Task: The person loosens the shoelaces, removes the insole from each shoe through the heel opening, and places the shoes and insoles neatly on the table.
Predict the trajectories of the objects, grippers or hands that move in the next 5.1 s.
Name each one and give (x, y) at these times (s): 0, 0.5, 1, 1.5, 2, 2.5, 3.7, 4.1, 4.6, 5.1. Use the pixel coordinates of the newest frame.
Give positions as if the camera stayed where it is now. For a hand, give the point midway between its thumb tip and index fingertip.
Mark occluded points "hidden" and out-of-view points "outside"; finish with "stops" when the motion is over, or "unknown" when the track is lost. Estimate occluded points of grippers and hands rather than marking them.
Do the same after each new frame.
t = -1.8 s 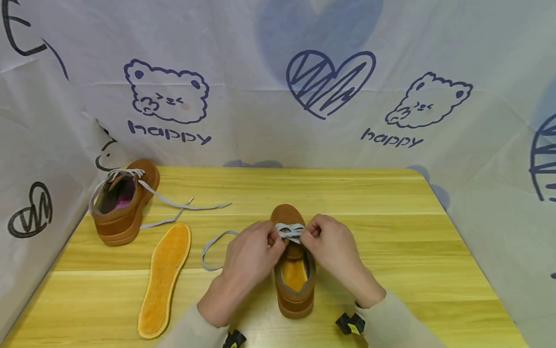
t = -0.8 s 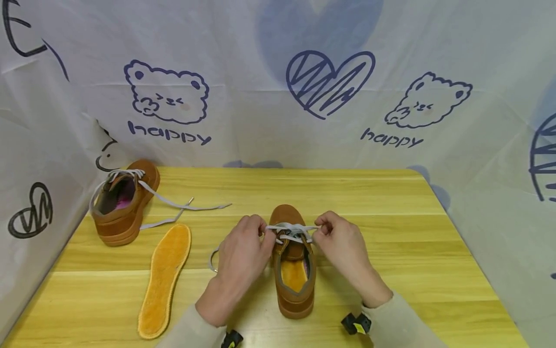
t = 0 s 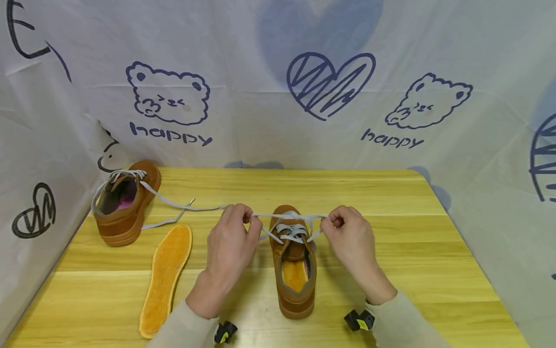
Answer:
left hand: (252, 217) (230, 215) (203, 220) (209, 222) (239, 225) (282, 244) (266, 243) (270, 243) (271, 240) (292, 244)
right hand: (324, 221) (344, 213) (371, 208) (367, 217) (342, 218) (302, 240) (313, 241) stops

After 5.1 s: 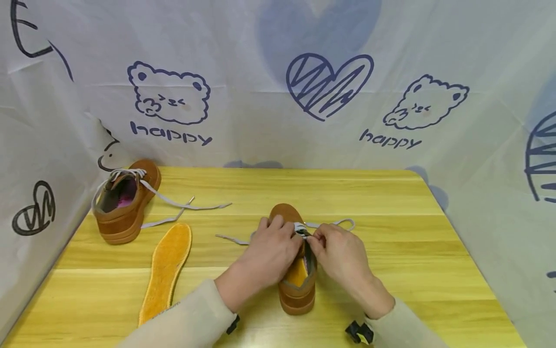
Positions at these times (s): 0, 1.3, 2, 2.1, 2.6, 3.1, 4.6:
brown lace-up shoe: (296, 264) (295, 261) (290, 260) (289, 260) (285, 257) (290, 253) (284, 246)
light grey shoelace: (301, 229) (301, 227) (296, 224) (296, 225) (284, 222) stops
left hand: (290, 242) (289, 227) (280, 223) (279, 223) (279, 227) (286, 251) (286, 260)
right hand: (310, 239) (307, 237) (302, 231) (299, 232) (296, 229) (295, 226) (300, 226)

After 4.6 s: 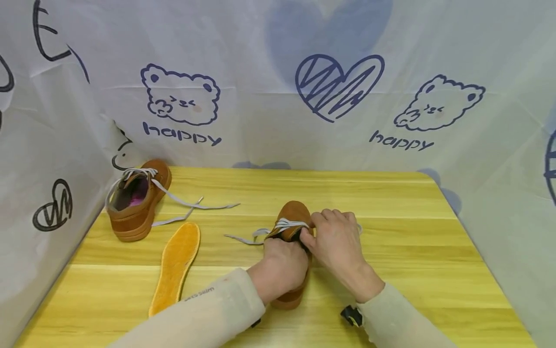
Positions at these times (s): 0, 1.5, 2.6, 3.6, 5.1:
orange fleece insole: hidden hidden (293, 254) (248, 259) (212, 257)
left hand: (293, 261) (293, 250) (276, 268) (234, 254) (214, 265)

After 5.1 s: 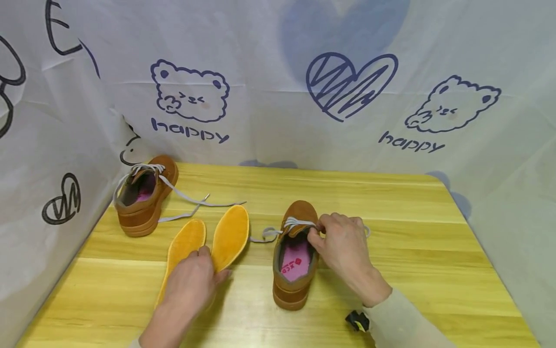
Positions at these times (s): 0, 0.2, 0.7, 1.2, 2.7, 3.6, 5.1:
brown lace-up shoe: (295, 256) (295, 257) (295, 256) (295, 256) (304, 258) (319, 256) (327, 254)
orange fleece insole: (220, 256) (219, 263) (222, 267) (222, 269) (218, 268) stops
left hand: (220, 263) (219, 266) (225, 269) (227, 269) (221, 266) (218, 266) (310, 236)
right hand: (314, 231) (314, 230) (314, 230) (314, 231) (322, 229) (337, 227) (341, 235)

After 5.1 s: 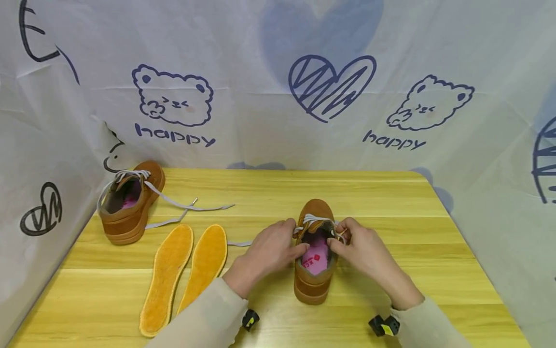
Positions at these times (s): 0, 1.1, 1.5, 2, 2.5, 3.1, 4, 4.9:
brown lace-up shoe: (315, 252) (298, 246) (301, 237) (300, 234) (291, 228) (242, 202) (188, 195) (183, 194)
light grey shoelace: (314, 219) (305, 216) (306, 217) (306, 216) (302, 212) (258, 189) (200, 176) (187, 173)
left hand: (298, 235) (285, 231) (304, 236) (303, 232) (288, 216) (243, 185) (189, 177) (185, 193)
right hand: (329, 233) (309, 231) (309, 229) (311, 229) (300, 234) (293, 240) (291, 249) (290, 250)

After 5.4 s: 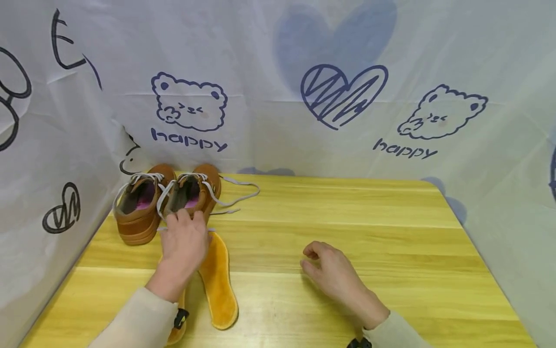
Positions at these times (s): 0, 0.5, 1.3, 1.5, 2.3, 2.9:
orange fleece insole: (218, 280) (219, 282) (217, 294) (220, 293) (218, 280) (218, 280)
orange fleece insole: (181, 304) (171, 269) (175, 263) (178, 266) (185, 291) (185, 291)
left hand: (207, 228) (226, 245) (225, 255) (226, 255) (276, 242) unknown
right hand: (299, 254) (298, 255) (298, 256) (298, 256) (319, 244) unknown

